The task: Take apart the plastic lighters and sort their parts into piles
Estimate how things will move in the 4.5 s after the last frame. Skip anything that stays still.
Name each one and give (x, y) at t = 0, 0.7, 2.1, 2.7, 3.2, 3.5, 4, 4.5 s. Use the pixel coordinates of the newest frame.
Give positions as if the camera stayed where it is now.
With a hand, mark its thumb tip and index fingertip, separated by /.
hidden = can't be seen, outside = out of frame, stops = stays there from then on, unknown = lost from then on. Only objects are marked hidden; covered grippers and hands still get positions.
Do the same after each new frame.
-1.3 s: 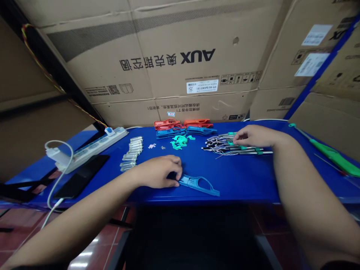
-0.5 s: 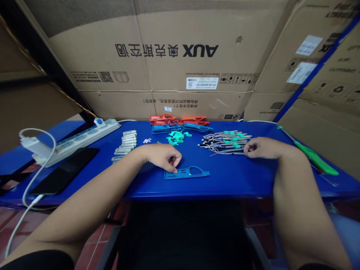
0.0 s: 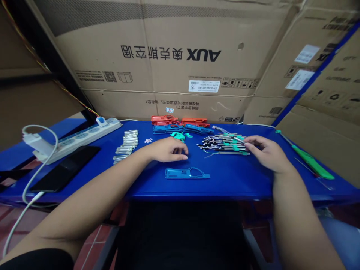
metal lighter nozzle tube with wires and igniter: (234, 138) (220, 162) (206, 160) (212, 156) (207, 158) (206, 149) (194, 140) (194, 145)
left hand: (187, 159)/(188, 156) (186, 158)/(188, 156) (195, 169)/(199, 160) (196, 166)/(200, 154) (203, 161)/(205, 160) (199, 150)/(200, 151) (190, 142)/(190, 142) (190, 145)/(191, 147)
right hand: (244, 145)/(243, 143) (233, 164)/(228, 154) (211, 162)/(206, 160) (216, 157)/(210, 153) (211, 158)/(204, 150) (205, 158)/(202, 144) (198, 143)/(191, 143) (199, 146)/(192, 148)

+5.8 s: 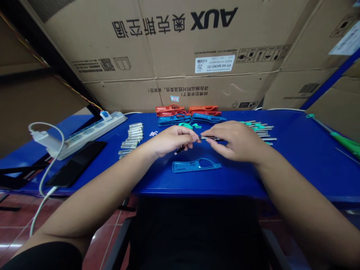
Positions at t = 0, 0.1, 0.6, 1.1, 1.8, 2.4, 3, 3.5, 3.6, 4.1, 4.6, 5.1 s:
blue plastic lighter shell half: (196, 166) (196, 166) (196, 166) (196, 166) (196, 166) (196, 166) (209, 162) (209, 163) (209, 163) (208, 164) (201, 167) (201, 169)
metal lighter nozzle tube with wires and igniter: (205, 138) (205, 138) (207, 137) (203, 141) (210, 151) (218, 162) (218, 163) (218, 163) (217, 163) (219, 166) (220, 168) (220, 169)
left hand: (197, 139)/(199, 143) (198, 139)/(199, 143) (201, 141)/(200, 140) (201, 146)/(200, 145) (208, 153)/(207, 152) (216, 165)/(217, 165) (213, 169)/(217, 160) (210, 170)/(218, 160) (210, 170)/(217, 160) (212, 172)/(217, 162) (195, 172)/(197, 159) (198, 177)/(197, 171)
right hand: (210, 142)/(201, 139) (210, 141)/(201, 138) (212, 139)/(209, 139) (209, 143)/(208, 145) (215, 154)/(207, 152) (224, 163)/(214, 165) (222, 163)/(214, 165) (221, 164)/(213, 164) (221, 165)/(214, 164) (221, 167)/(217, 166) (222, 169)/(218, 168) (222, 172)/(218, 171)

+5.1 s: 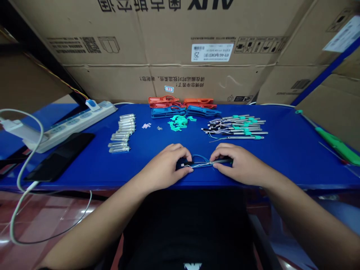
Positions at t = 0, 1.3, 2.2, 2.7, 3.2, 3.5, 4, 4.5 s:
metal lighter nozzle tube with wires and igniter: (214, 162) (210, 162) (206, 163) stops
right hand: (215, 164)/(211, 163) (209, 165)/(207, 165) (204, 166)/(200, 165) (204, 165)/(202, 167) (204, 166)/(198, 166) (204, 166)/(199, 168) stops

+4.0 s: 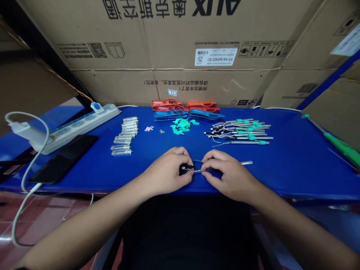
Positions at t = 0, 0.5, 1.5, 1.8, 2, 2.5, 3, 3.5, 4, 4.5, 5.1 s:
blue plastic lighter shell half: (196, 167) (196, 167) (199, 167) (199, 167) (199, 168) (195, 168) (191, 168) (190, 168) (189, 168) stops
left hand: (192, 172)/(193, 172) (190, 175)/(194, 174) (193, 170)/(195, 173) (193, 172)/(195, 176) (191, 174)/(194, 177) (187, 174)/(192, 176) (184, 178)/(189, 172) (184, 169)/(189, 166) (183, 169)/(186, 167) (179, 166)/(185, 165) (181, 169)/(185, 167)

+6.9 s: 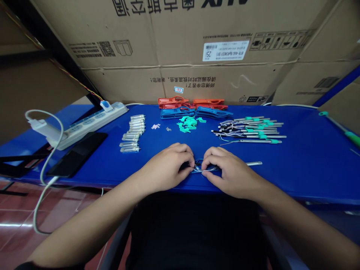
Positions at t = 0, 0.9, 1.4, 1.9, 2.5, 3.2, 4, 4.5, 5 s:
blue plastic lighter shell half: (197, 166) (197, 172) (197, 171) (198, 174) (197, 173) (199, 168) (201, 168) (199, 167) (198, 167)
left hand: (191, 168)/(195, 169) (196, 168)/(201, 171) (197, 166)/(200, 170) (198, 168)/(201, 172) (196, 168)/(202, 172) (195, 176)/(197, 173) (197, 175)/(196, 175) (192, 172)/(195, 174) (192, 173)/(200, 169)
right hand: (205, 171)/(203, 172) (205, 172)/(203, 171) (205, 172)/(203, 172) (207, 175)/(204, 173) (204, 174)/(203, 173) (204, 172)/(202, 173) (208, 176)/(202, 169) (209, 172)/(205, 170) (214, 174)/(205, 171)

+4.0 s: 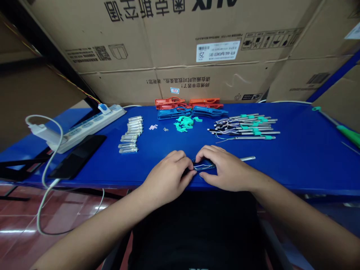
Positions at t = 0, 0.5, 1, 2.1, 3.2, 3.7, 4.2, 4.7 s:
metal lighter nozzle tube with wires and igniter: (208, 167) (206, 166) (201, 167) stops
left hand: (193, 172)/(192, 172) (188, 169)/(191, 171) (188, 171)/(195, 167) (187, 171)/(196, 165) (188, 169)/(199, 170) (187, 168)/(199, 168) (187, 169)/(200, 169) (185, 168)/(197, 169)

